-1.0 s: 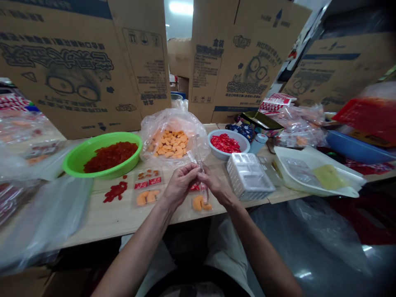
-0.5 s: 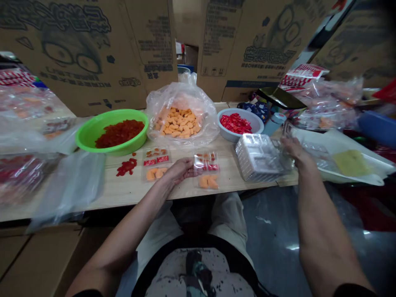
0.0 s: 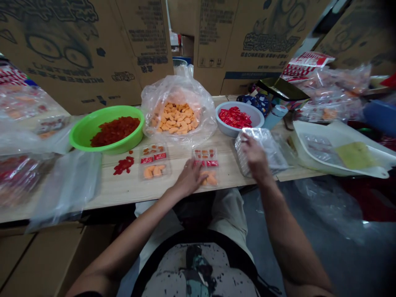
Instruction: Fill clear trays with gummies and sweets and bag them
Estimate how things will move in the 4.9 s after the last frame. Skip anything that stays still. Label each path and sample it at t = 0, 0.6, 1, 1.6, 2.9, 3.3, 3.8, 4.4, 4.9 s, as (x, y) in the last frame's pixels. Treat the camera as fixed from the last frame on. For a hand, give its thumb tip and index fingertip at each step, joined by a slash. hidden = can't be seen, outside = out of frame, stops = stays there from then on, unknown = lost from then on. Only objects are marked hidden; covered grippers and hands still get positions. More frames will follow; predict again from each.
clear tray filled with sweets: (206, 167) (206, 171) (213, 173) (213, 168) stops
clear tray filled with sweets: (154, 162) (154, 162) (151, 166) (161, 170) (165, 167) (165, 167) (166, 168) (174, 226) (187, 202)
small clear plastic bag: hidden hidden hidden (66, 190) (117, 179) (152, 168) (156, 168) (164, 170) (164, 175)
left hand: (206, 175)/(201, 162) (211, 197)/(210, 175) (163, 184)/(159, 168) (75, 203)/(71, 197) (98, 209)/(110, 205) (137, 185)/(130, 166) (153, 189)/(158, 171) (164, 187)/(167, 167) (146, 192)/(159, 171)
right hand: (244, 145)/(242, 135) (206, 163)/(206, 153) (208, 168)/(211, 157) (166, 181)/(160, 170) (141, 177)/(136, 172) (181, 156)/(184, 147) (167, 164)/(168, 163) (178, 202)/(171, 199) (188, 183)/(183, 179)

